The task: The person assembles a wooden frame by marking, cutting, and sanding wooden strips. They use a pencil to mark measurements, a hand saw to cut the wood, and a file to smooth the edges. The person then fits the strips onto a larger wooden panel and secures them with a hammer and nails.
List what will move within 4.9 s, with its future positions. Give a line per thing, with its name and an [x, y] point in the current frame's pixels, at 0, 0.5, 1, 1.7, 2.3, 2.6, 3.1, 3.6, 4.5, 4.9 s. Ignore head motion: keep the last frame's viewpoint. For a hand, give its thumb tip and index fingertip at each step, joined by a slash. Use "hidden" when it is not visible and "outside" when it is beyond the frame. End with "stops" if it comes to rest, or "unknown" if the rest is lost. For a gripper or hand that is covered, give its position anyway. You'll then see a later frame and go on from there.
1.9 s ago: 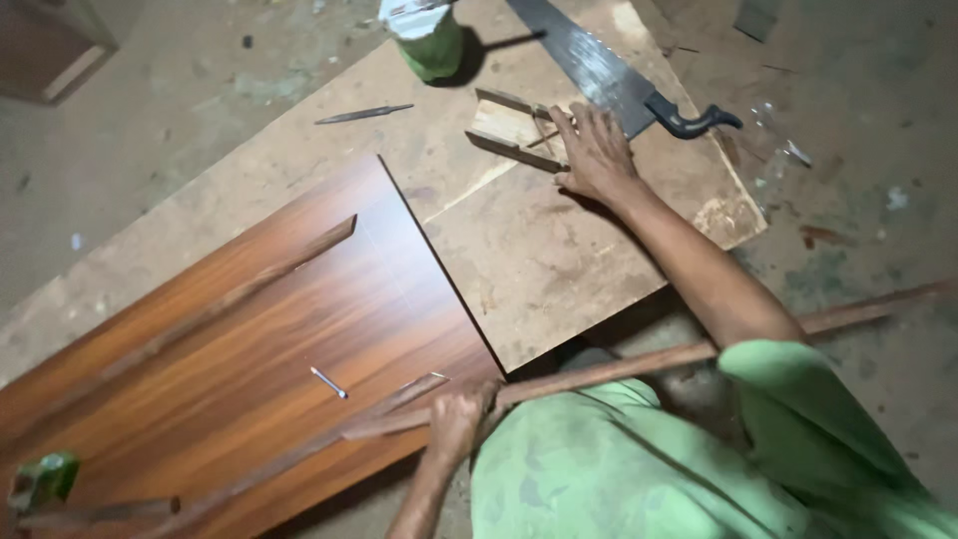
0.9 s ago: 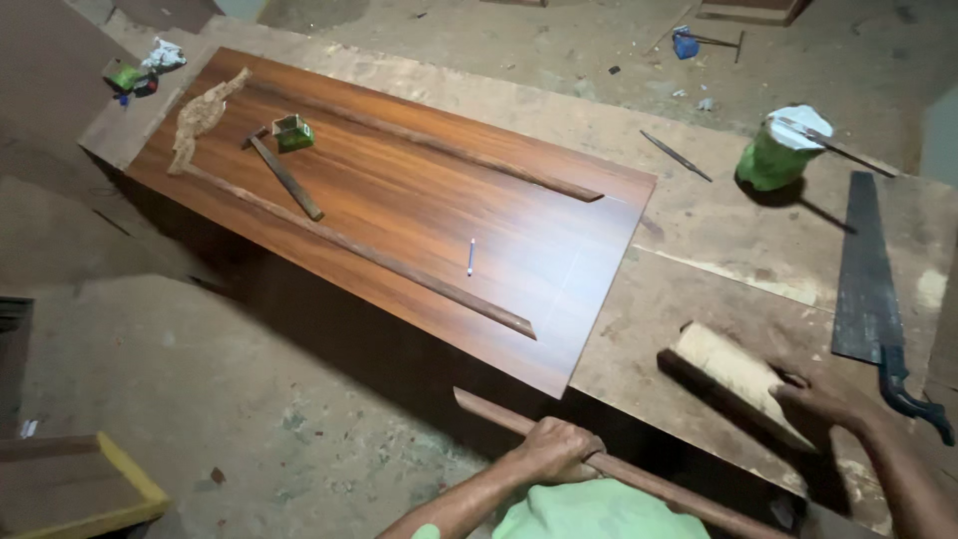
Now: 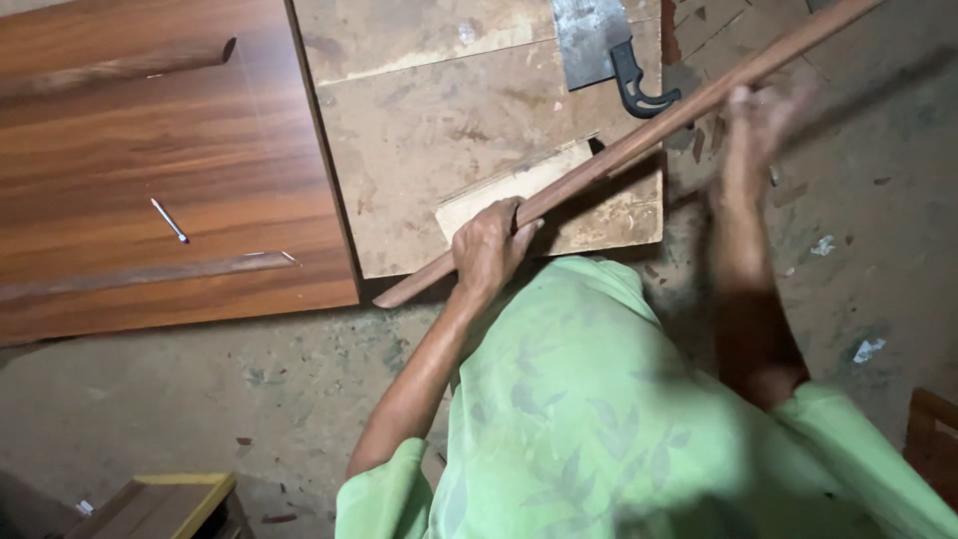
brown wooden strip: [636, 145] [622, 138] [633, 119] [637, 106] [637, 99] [625, 101] [619, 104] [625, 94] [613, 107] [626, 98]
hand saw with black handle: [596, 37] [596, 37] [596, 37] [588, 36] [772, 93] [839, 151] [698, 192] [589, 139] [578, 140] [576, 133]
left hand: [539, 226]/[519, 202] [563, 204]/[554, 162] [567, 203]/[561, 161] [569, 196]/[561, 153] [566, 191]/[562, 148] [562, 187]/[559, 145] [557, 189]/[555, 146] [558, 185]/[561, 144] stops
right hand: [736, 98]/[821, 81] [691, 70]/[732, 44] [681, 58]/[718, 30] [610, 119]/[637, 75] [715, 199]/[740, 179] [729, 262]/[757, 241] [628, 323]/[630, 306] [575, 292]/[567, 284] [571, 283]/[562, 278] [571, 282]/[564, 276]

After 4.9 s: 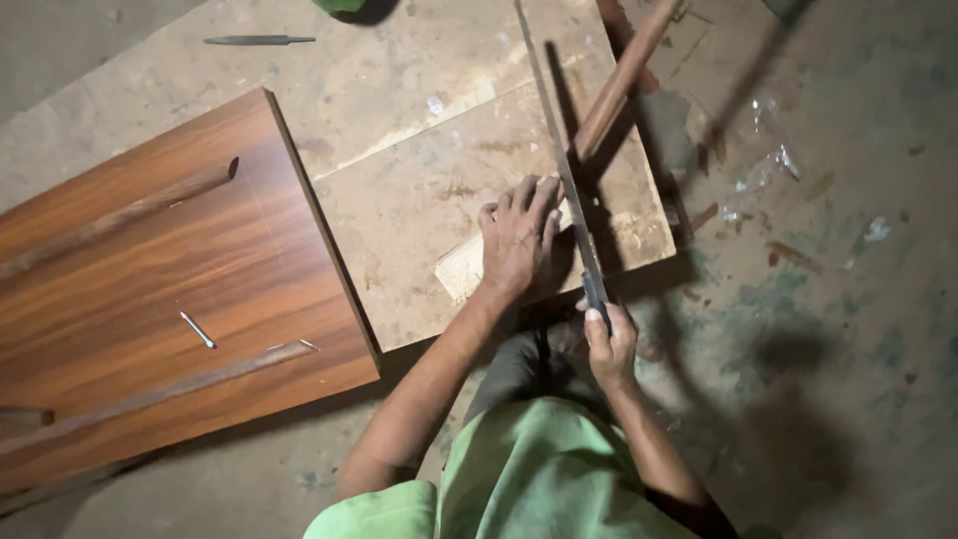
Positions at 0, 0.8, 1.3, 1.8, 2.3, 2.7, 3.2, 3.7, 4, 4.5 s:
brown wooden strip: [602, 115] [603, 108] [604, 107] [601, 110] [602, 102] [607, 100] [618, 92] [608, 72] [608, 71] [596, 116]
hand saw with black handle: [561, 157] [564, 158] [565, 163] [564, 143] [551, 91] [578, 205] [644, 310] [578, 153] [572, 145] [607, 292]
left hand: [556, 211]/[553, 167] [554, 210]/[553, 165] [556, 210]/[553, 168] [556, 206]/[553, 162] [560, 205]/[555, 163] [557, 199]/[552, 155] [562, 195]/[559, 151] [554, 188]/[552, 143] [554, 186]/[554, 140] [559, 200]/[554, 160]
right hand: [593, 304]/[585, 301] [592, 305]/[583, 302] [598, 318]/[591, 312] [591, 293]/[587, 286] [582, 254]/[578, 238] [606, 328]/[618, 301] [682, 479]/[665, 468] [604, 317]/[601, 290] [597, 299]/[588, 292] [638, 431]/[636, 405]

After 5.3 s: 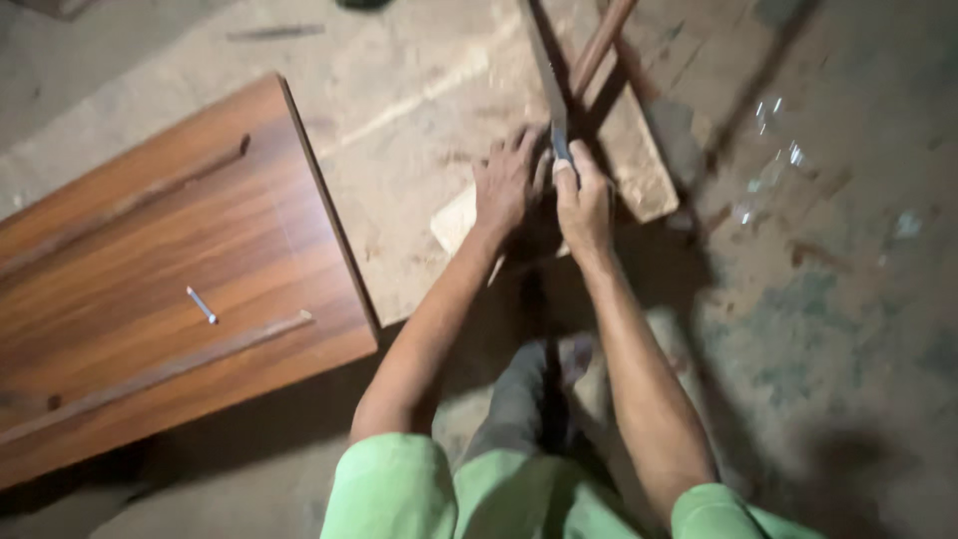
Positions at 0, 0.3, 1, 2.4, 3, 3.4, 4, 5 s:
brown wooden strip: [585, 70] [571, 84] [580, 75] [571, 75] [579, 87] [588, 82] [584, 83] [547, 120]
hand saw with black handle: [545, 67] [591, 263] [553, 98] [607, 250] [608, 277] [581, 181] [592, 217] [633, 202]
left hand: [548, 164]/[541, 129] [544, 152]/[536, 120] [547, 158]/[542, 118] [549, 150]/[541, 115] [553, 149]/[546, 115] [556, 148]/[550, 114] [553, 149]/[547, 113] [552, 142]/[544, 104]
right hand: [567, 186]/[561, 176] [620, 403]/[614, 388] [577, 224]/[575, 214] [646, 410]/[639, 395] [637, 425]/[632, 405] [604, 309]/[600, 293] [621, 349]/[618, 335] [666, 363]/[654, 364]

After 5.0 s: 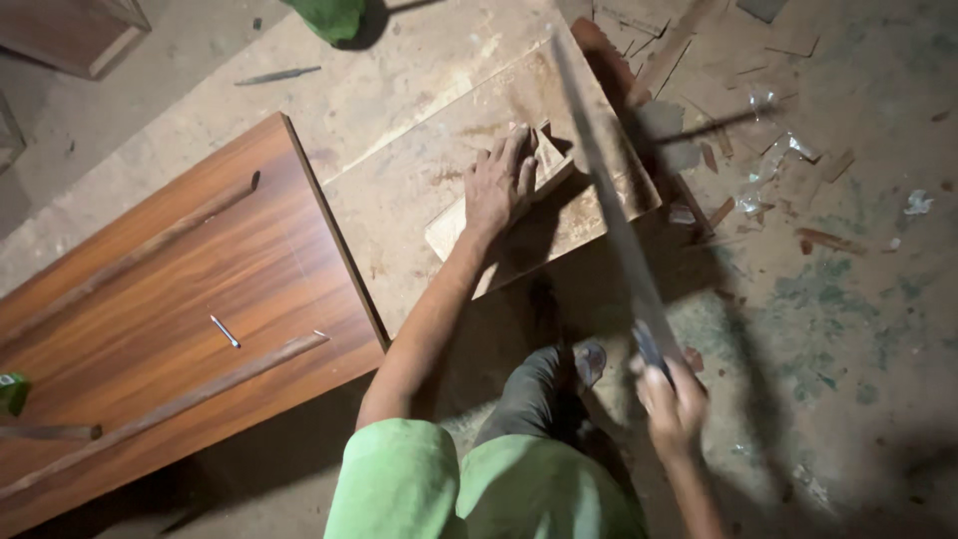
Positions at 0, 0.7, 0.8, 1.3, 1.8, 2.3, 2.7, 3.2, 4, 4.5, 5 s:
wooden miter box: [501, 202] [501, 202] [476, 190] [443, 123] [393, 118] [429, 74] stops
brown wooden strip: [527, 144] [530, 146] [536, 168] [503, 98] [398, 121] [456, 198] [442, 227] [399, 289] [412, 332] [229, 300] [172, 332]
hand saw with black handle: [614, 217] [590, 243] [620, 232] [668, 151] [558, 109] [512, 77] stops
slim metal file: [277, 75] [277, 75] [277, 75] [277, 75] [277, 75] [277, 75] [277, 75] [277, 75] [277, 75] [277, 75] [271, 97]
left hand: [533, 165]/[522, 129] [538, 174]/[529, 139] [542, 185]/[531, 145] [521, 138]/[507, 86] [433, 122]/[434, 91] [450, 178]/[462, 168] [363, 194]/[393, 160] [343, 234]/[345, 201] [348, 283]/[374, 268] [211, 267]/[197, 239] [175, 329]/[177, 310]
right hand: [656, 375]/[644, 376] [639, 370]/[624, 376] [662, 367]/[649, 381] [665, 261]/[658, 262] [583, 169]/[575, 126] [496, 221]/[488, 196] [478, 256]/[470, 250] [441, 299]/[427, 295] [451, 338]/[441, 329] [319, 251]/[325, 241] [283, 99]/[291, 104]

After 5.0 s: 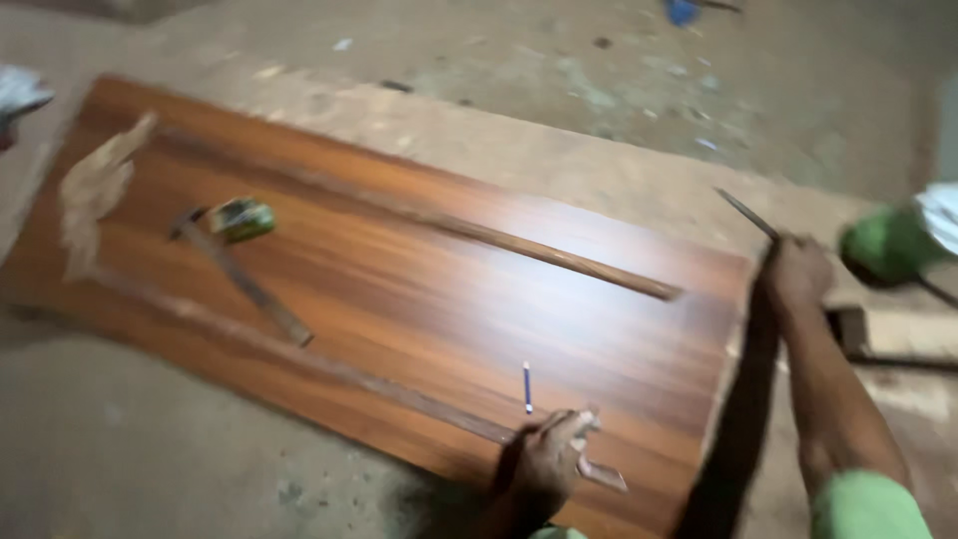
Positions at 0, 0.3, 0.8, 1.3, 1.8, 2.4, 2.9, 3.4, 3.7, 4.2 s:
brown wooden strip: [566, 434] [609, 443] outside outside outside outside stops
slim metal file: [753, 219] [743, 243] [874, 466] outside outside outside outside outside outside outside
left hand: [574, 435]/[590, 415] [621, 451]/[636, 419] outside outside outside outside outside outside outside outside
right hand: [771, 236]/[768, 244] [751, 268]/[753, 267] [852, 496]/[852, 458] outside outside outside stops

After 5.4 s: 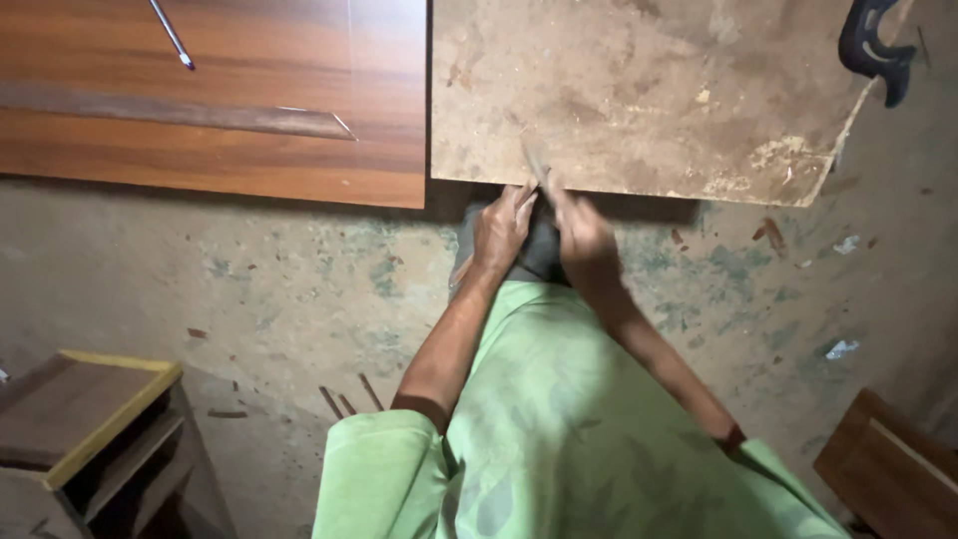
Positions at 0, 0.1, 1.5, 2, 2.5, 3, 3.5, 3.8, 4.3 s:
brown wooden strip: [527, 195] [530, 195] hidden [446, 93] [462, 174] [480, 98] [594, 96] [606, 95] outside
slim metal file: [536, 165] [543, 200] outside outside stops
left hand: [531, 198]/[525, 186] [532, 198]/[526, 185] [459, 120]/[443, 97] [352, 49]/[374, 10] [305, 176]/[401, 92] outside/[441, 16] [460, 86]/[511, 39] [435, 120]/[455, 88] outside
right hand: [565, 211]/[555, 182] [561, 214]/[552, 184] outside [456, 90]/[448, 72] [509, 187]/[502, 165] [533, 126]/[515, 134] [529, 142]/[539, 130] [540, 157]/[602, 155] [452, 97]/[477, 61]

